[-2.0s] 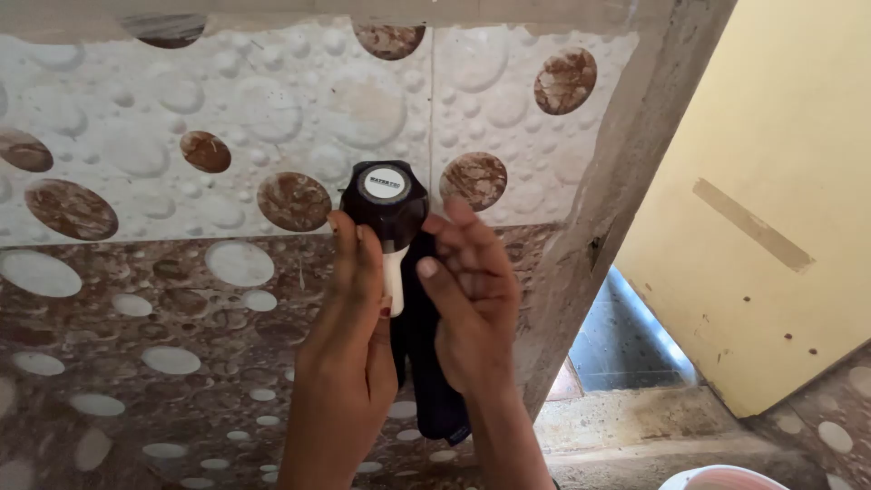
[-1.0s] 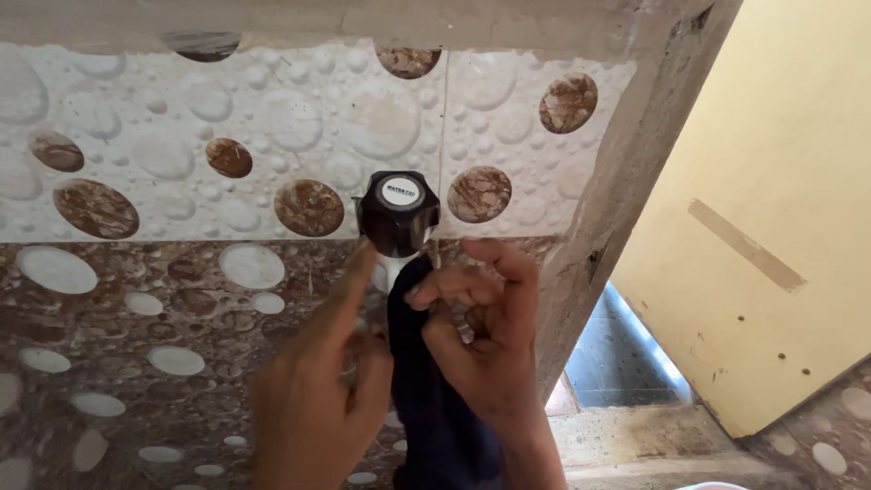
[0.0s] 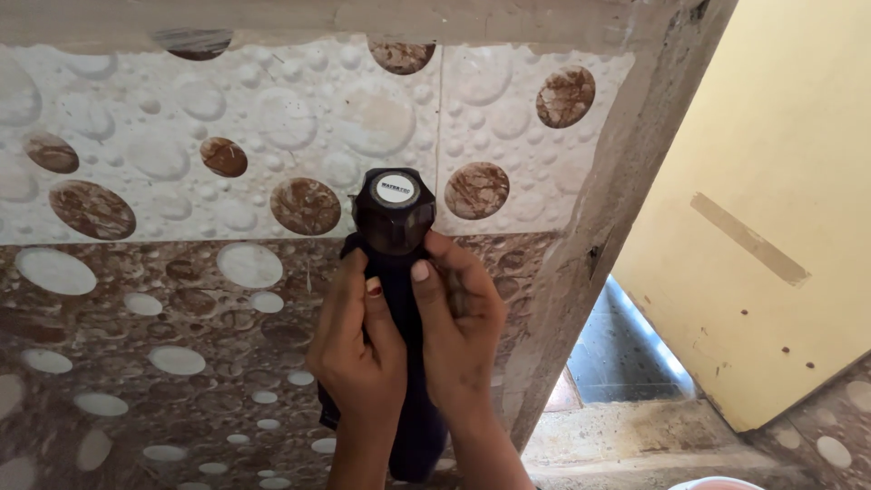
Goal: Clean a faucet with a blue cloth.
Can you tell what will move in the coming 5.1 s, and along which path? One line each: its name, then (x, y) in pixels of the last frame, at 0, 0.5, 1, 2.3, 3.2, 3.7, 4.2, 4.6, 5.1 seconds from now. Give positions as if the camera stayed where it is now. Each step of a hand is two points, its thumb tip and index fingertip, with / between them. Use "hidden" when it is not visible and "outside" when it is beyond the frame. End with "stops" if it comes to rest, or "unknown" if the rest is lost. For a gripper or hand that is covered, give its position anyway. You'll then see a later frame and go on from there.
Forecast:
dark blue cloth: (410, 361) (406, 367) (411, 369) (386, 275) (365, 268) (376, 363) (375, 366) (392, 317) (413, 395)
left hand: (370, 280)/(356, 253) (372, 289)/(356, 261) (389, 288)/(379, 263) (387, 307)/(357, 250) (368, 281)/(343, 235) (362, 292)/(354, 261) (346, 308)/(343, 270) (358, 288)/(345, 236) (358, 303)/(358, 237)
right hand: (420, 268)/(426, 237) (419, 270)/(422, 249) (417, 280)/(419, 265) (413, 258)/(414, 240) (395, 261)/(401, 255) (388, 290)/(391, 284) (368, 317)/(394, 243) (402, 266)/(424, 212) (422, 310)/(404, 287)

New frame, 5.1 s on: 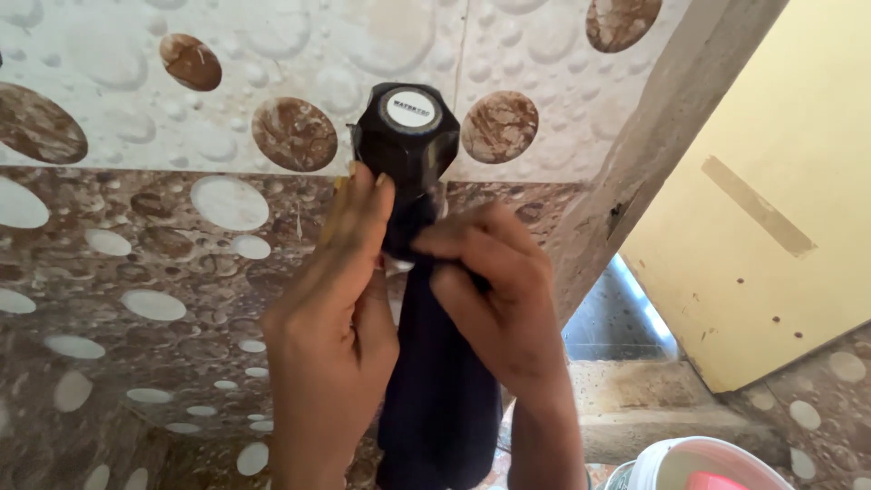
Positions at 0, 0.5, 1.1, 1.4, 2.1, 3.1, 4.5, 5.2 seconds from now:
dark blue cloth: (435, 367) (431, 345) (426, 306) (418, 306) (438, 308) (471, 344) (408, 309) (376, 269)
left hand: (372, 259)/(377, 174) (366, 277)/(376, 180) (394, 257)/(376, 185) (399, 255)/(381, 185) (403, 258)/(393, 184) (388, 252)/(374, 223) (361, 210)/(357, 212) (333, 236)/(294, 172)
right hand: (445, 269)/(427, 241) (443, 293)/(415, 258) (434, 214)/(435, 190) (428, 211)/(430, 180) (434, 227)/(434, 180) (453, 275)/(438, 225) (417, 265)/(439, 236) (430, 257)/(431, 215)

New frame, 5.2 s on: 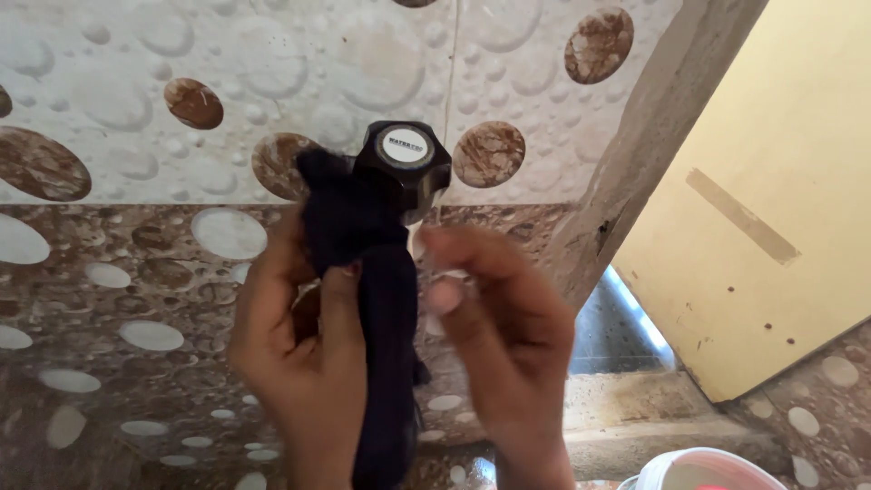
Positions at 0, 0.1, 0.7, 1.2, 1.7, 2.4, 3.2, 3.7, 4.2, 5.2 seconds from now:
dark blue cloth: (384, 299) (377, 273) (395, 327) (392, 318) (402, 327) (397, 307) (394, 332) (453, 356) (382, 282) (397, 356)
left hand: (341, 267)/(302, 204) (334, 259)/(283, 207) (367, 269)/(363, 211) (357, 273)/(355, 214) (369, 276)/(363, 208) (374, 317)/(376, 250) (362, 314)/(361, 270) (352, 287)/(322, 238) (385, 303)/(372, 229) (361, 329)/(366, 220)
right hand: (441, 290)/(441, 247) (479, 262)/(492, 220) (451, 269)/(469, 188) (454, 269)/(470, 185) (452, 270)/(464, 188) (451, 274)/(460, 194) (448, 271)/(458, 191) (492, 305)/(521, 219) (419, 276)/(430, 212) (445, 318)/(416, 285)

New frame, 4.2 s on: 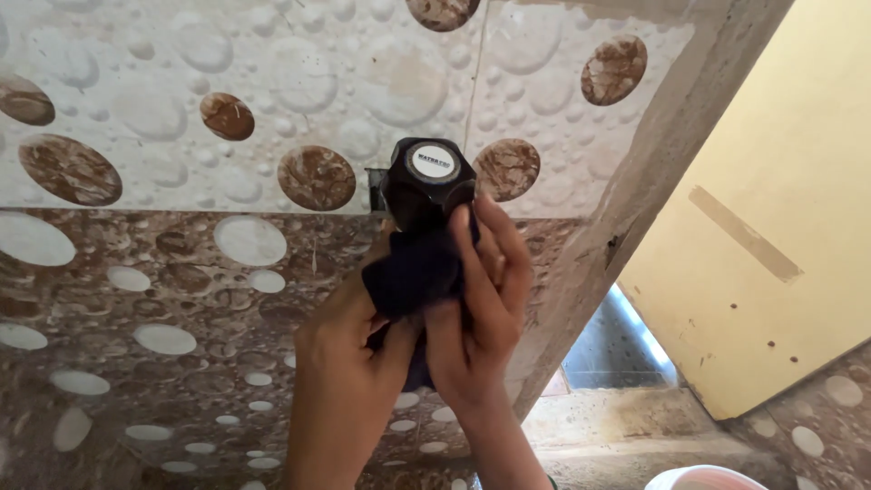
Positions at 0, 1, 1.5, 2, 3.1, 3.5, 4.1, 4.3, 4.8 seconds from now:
dark blue cloth: (411, 286) (424, 356) (426, 351) (423, 353) (451, 347) (458, 340) (428, 365) (452, 353) (458, 362)
left hand: (414, 306)/(402, 236) (388, 331)/(396, 228) (402, 314)/(391, 230) (407, 312)/(409, 245) (435, 271)/(417, 233) (441, 278)/(428, 245) (398, 277)/(392, 244) (426, 285)/(413, 251) (426, 304)/(416, 274)
right hand: (446, 280)/(458, 220) (469, 321)/(443, 288) (449, 277)/(445, 251) (443, 269)/(449, 245) (469, 257)/(481, 247) (472, 255)/(481, 244) (442, 267)/(453, 262) (463, 262)/(475, 247) (462, 285)/(474, 271)

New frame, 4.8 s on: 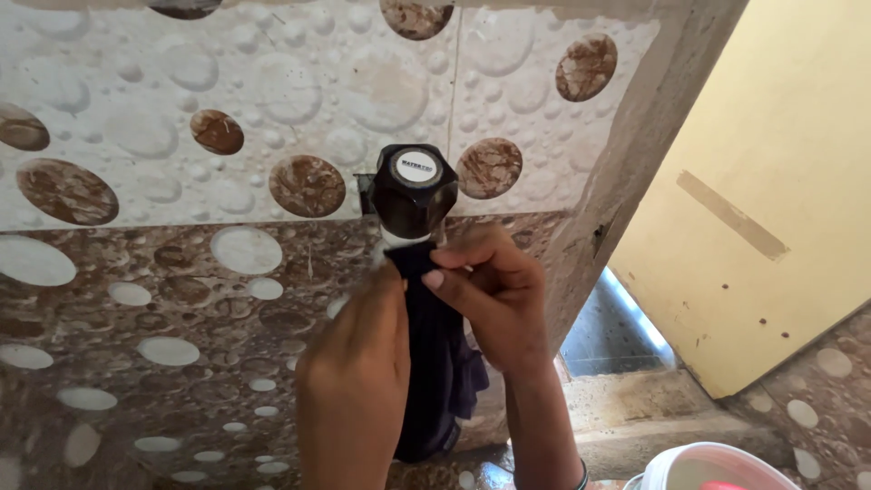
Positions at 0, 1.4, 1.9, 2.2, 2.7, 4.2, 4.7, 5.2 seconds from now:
dark blue cloth: (433, 354) (443, 356) (369, 489) outside outside hidden hidden hidden
left hand: (397, 299)/(385, 270) (491, 388)/(422, 337) outside/(324, 465) outside unknown
right hand: (435, 278)/(445, 264) (430, 225)/(410, 185) (396, 373)/(381, 350) (280, 471)/(273, 424) outside unknown

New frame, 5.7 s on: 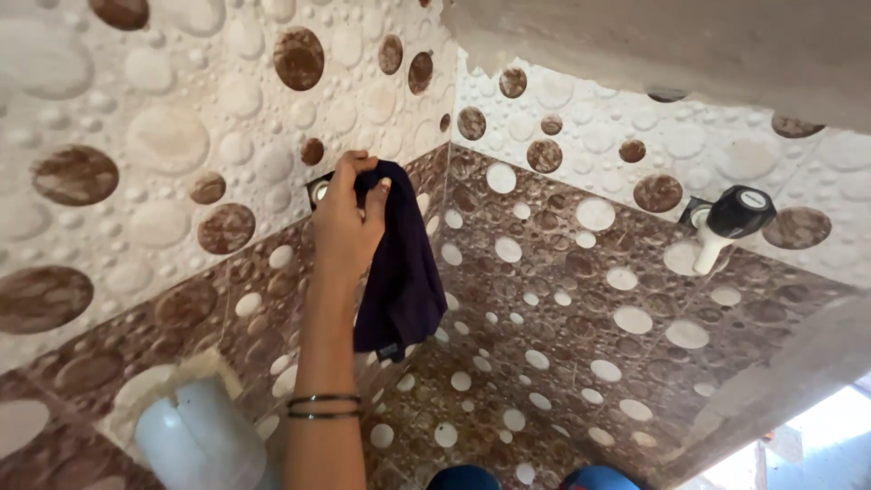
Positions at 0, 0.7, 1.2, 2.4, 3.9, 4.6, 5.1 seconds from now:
dark blue cloth: (400, 269) (386, 263) (408, 273) (409, 256) (416, 284) (429, 311) (386, 331)
left hand: (382, 180)/(367, 160) (307, 180)/(333, 153) (302, 207)/(333, 153) (312, 205)/(321, 160) (314, 212)/(338, 170) (340, 195)/(336, 172) (373, 210)/(341, 168)

